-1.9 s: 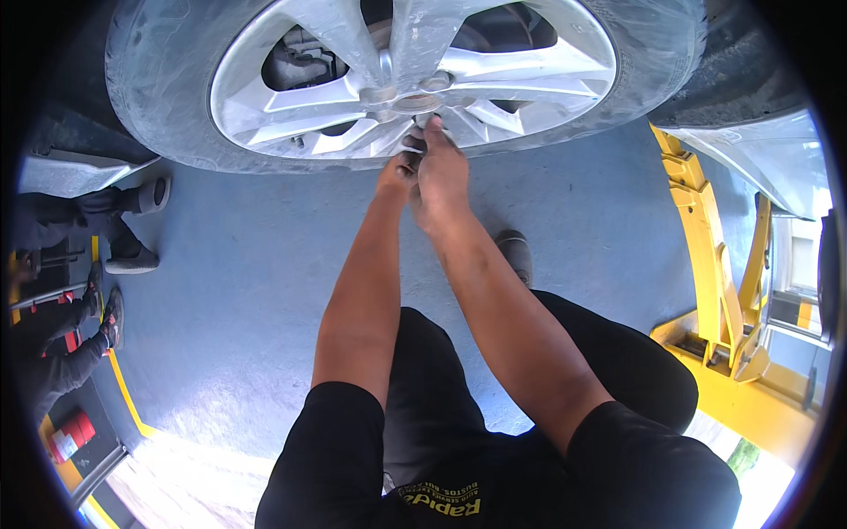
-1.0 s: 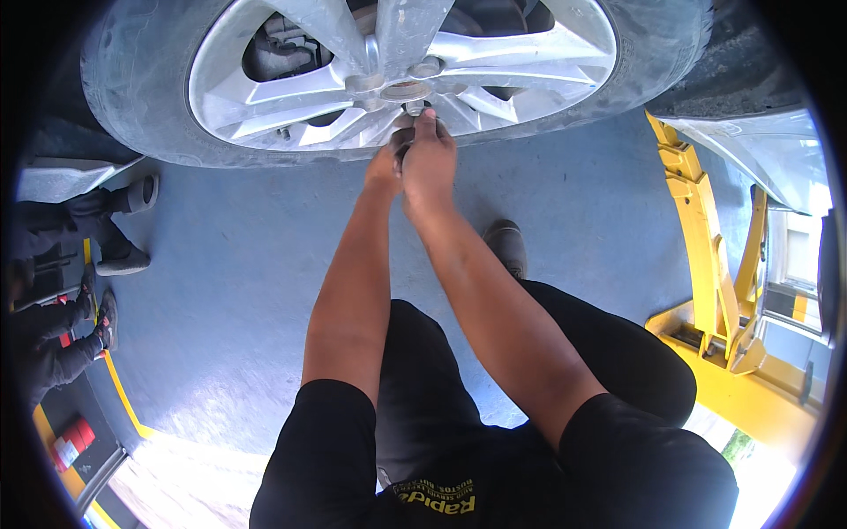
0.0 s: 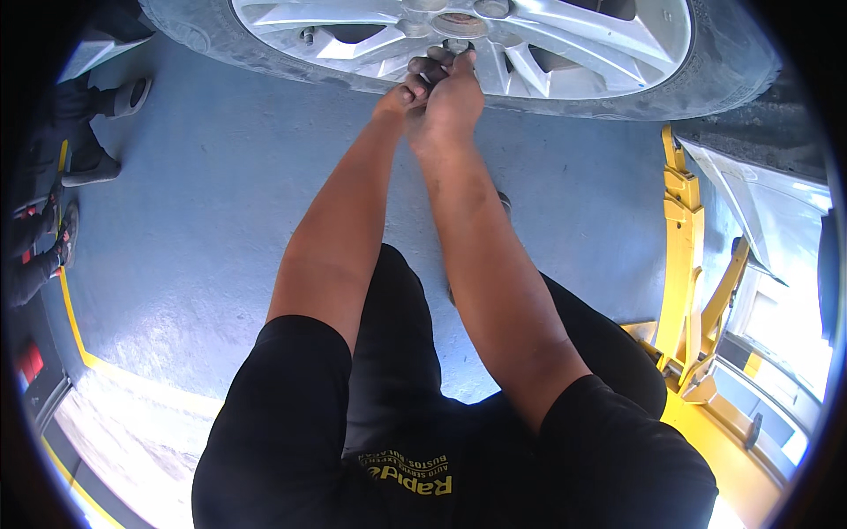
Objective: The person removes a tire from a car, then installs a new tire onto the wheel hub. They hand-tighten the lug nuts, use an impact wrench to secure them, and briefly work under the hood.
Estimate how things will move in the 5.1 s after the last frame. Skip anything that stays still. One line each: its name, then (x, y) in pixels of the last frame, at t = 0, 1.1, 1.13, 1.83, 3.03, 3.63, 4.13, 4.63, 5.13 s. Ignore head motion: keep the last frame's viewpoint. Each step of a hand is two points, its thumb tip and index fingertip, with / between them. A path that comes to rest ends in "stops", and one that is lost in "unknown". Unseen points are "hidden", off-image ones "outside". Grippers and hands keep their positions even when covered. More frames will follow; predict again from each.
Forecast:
chrome lug nut: hidden hidden hidden hidden (470, 61) (493, 37) stops
chrome lug nut: hidden hidden hidden hidden (382, 120) (397, 40) stops
left hand: (429, 103)/(423, 102) (421, 89)/(423, 91) (419, 88)/(422, 92) (431, 94)/(423, 96) (387, 86)/(396, 85) (389, 36)/(393, 36) (390, 29)/(398, 32) (394, 33)/(398, 34) (399, 31)/(390, 35)
right hand: (471, 55)/(431, 52) (472, 55)/(437, 59) (473, 52)/(439, 58) (469, 47)/(436, 55) (474, 70)/(475, 57) (498, 32)/(489, 40) (504, 46)/(481, 45) (506, 42)/(462, 43) (513, 48)/(473, 51)

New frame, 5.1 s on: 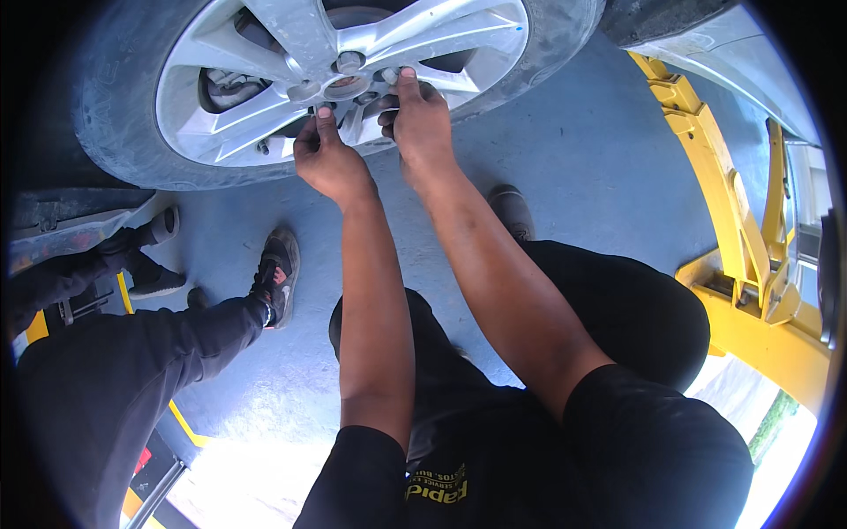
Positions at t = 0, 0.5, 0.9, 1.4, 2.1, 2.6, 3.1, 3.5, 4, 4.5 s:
left hand: (323, 109)/(324, 111) (317, 111)/(334, 115) (326, 110)/(333, 123) (316, 111)/(339, 118) (310, 108)/(326, 114) (322, 104)/(324, 113) (320, 109)/(330, 115) (309, 108)/(334, 113) (306, 113)/(329, 114) (327, 137)/(331, 126)
right hand: (412, 69)/(385, 91) (384, 73)/(381, 101) (403, 72)/(372, 97) (376, 80)/(388, 97) (406, 68)/(372, 91) (408, 64)/(386, 88) (409, 66)/(388, 91) (409, 66)/(398, 91) (414, 63)/(386, 86) (351, 126)/(356, 129)

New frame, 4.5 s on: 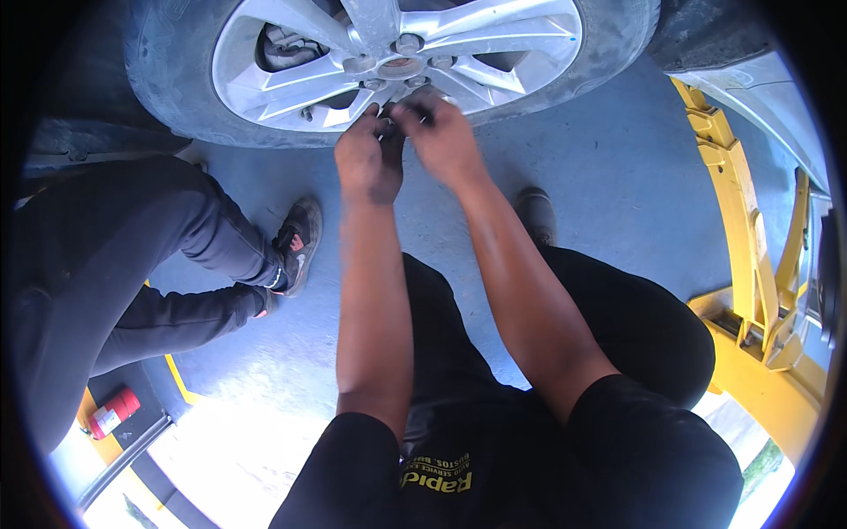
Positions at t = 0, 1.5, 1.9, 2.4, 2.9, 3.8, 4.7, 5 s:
left hand: (372, 113)/(376, 104) (360, 69)/(347, 76) (346, 65)/(374, 73) (341, 71)/(364, 79) (339, 71)/(354, 78) (351, 63)/(374, 73) (338, 88)/(372, 94) (343, 86)/(354, 102)
right hand: (399, 106)/(402, 110) (401, 48)/(404, 72) (398, 48)/(408, 72) (424, 43)/(404, 73) (423, 43)/(390, 63) (428, 44)/(395, 60) (379, 100)/(382, 103) (381, 83)/(369, 92)

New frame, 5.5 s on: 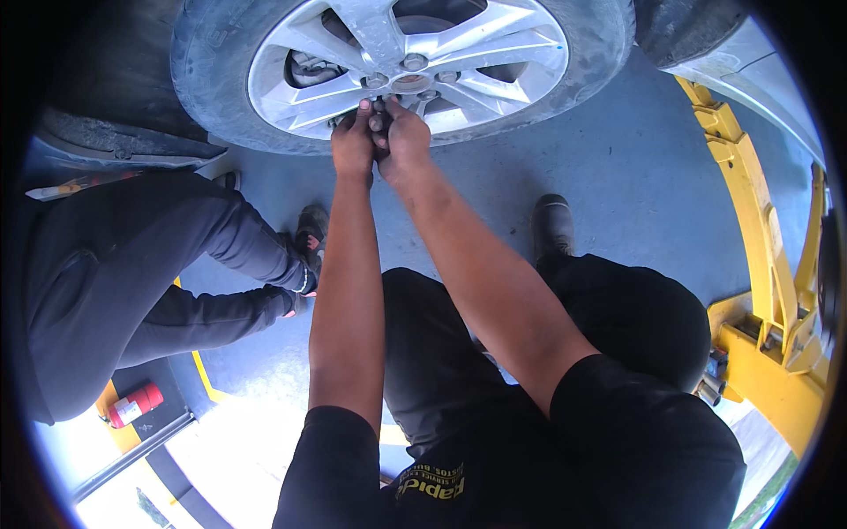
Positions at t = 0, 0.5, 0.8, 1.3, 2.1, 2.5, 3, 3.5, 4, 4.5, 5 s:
left hand: (366, 100)/(376, 114) (368, 76)/(384, 89) (372, 77)/(387, 93) (362, 88)/(385, 101) (410, 60)/(433, 71) (414, 58)/(434, 66) (376, 104)/(380, 98) (502, 191)/(502, 190) (429, 364)/(427, 350) outside/(251, 523) outside
right hand: (399, 101)/(376, 107) (455, 78)/(437, 94) (459, 82)/(432, 96) (458, 81)/(432, 93) (430, 100)/(422, 104) (440, 96)/(430, 101) (420, 92)/(396, 105) (509, 201)/(510, 208) (689, 348)/(676, 350) (613, 515)/(609, 512) unknown

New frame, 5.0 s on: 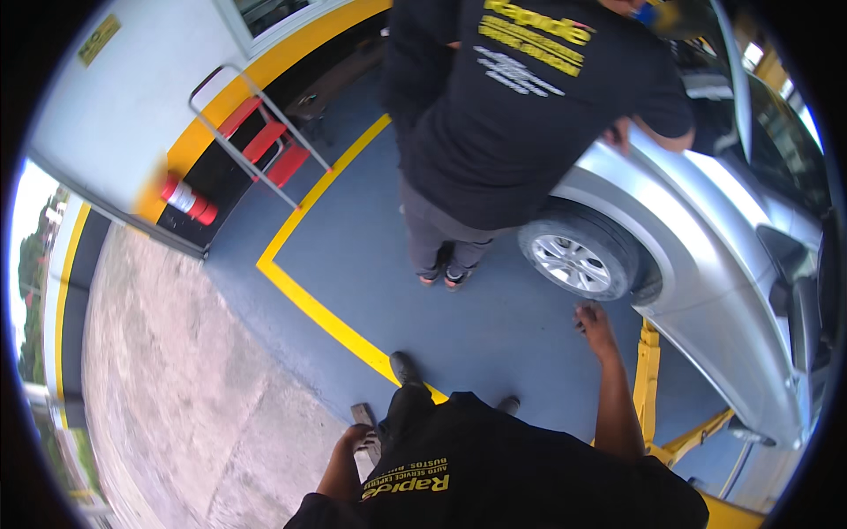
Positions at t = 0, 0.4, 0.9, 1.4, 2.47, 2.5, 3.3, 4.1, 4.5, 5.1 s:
left hand: (373, 427)/(375, 429) (283, 349)/(288, 351) (259, 266)/(263, 269) (280, 140)/(283, 146) (402, 14)/(401, 19) (406, 12)/(405, 17) (482, 11)/(481, 14) (581, 21)/(579, 23) (607, 33)/(604, 35) (687, 70)/(687, 74)
right hand: (578, 311)/(578, 310) (417, 282)/(424, 282) (322, 137)/(329, 138) (348, 84)/(353, 89) (442, 19)/(444, 25) (444, 18)/(445, 23) (555, 13)/(556, 17) (594, 53)/(591, 54) (657, 66)/(658, 70) (682, 86)/(682, 90)

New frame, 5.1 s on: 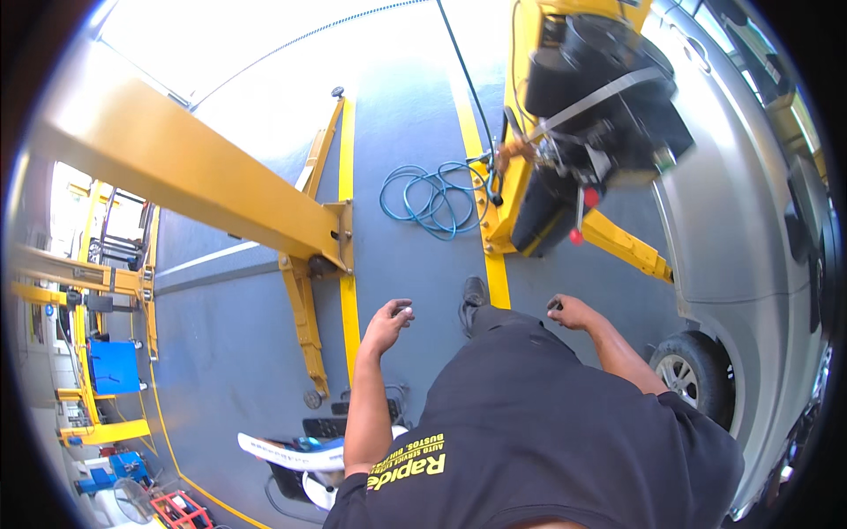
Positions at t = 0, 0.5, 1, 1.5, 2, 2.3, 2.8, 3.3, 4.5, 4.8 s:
orange air blow gun: (513, 151) (513, 151) (512, 152) (402, 210) (340, 197) (353, 215) (363, 238) (336, 237) (289, 267) (294, 270)
gray pneumatic impact wrench: hidden (495, 157) (495, 157) (495, 157) (495, 157) (495, 157) (486, 165) (446, 132) (336, 176) (328, 252)
coiled blue air hose: (433, 198) (433, 198) (433, 198) (424, 94) (435, 135) (431, 175) (422, 197) (412, 187) (312, 176) (305, 201)
left hand: (409, 315)/(408, 308) (346, 221)/(346, 222) unknown
right hand: (548, 316)/(550, 311) (498, 220)/(509, 222) (546, 179)/(558, 202) (404, 251)/(442, 278) (336, 218)/(343, 220) (353, 226)/(355, 223) (366, 246)/(364, 245) (339, 241)/(338, 249) (293, 259)/(299, 259) (288, 267)/(306, 281)

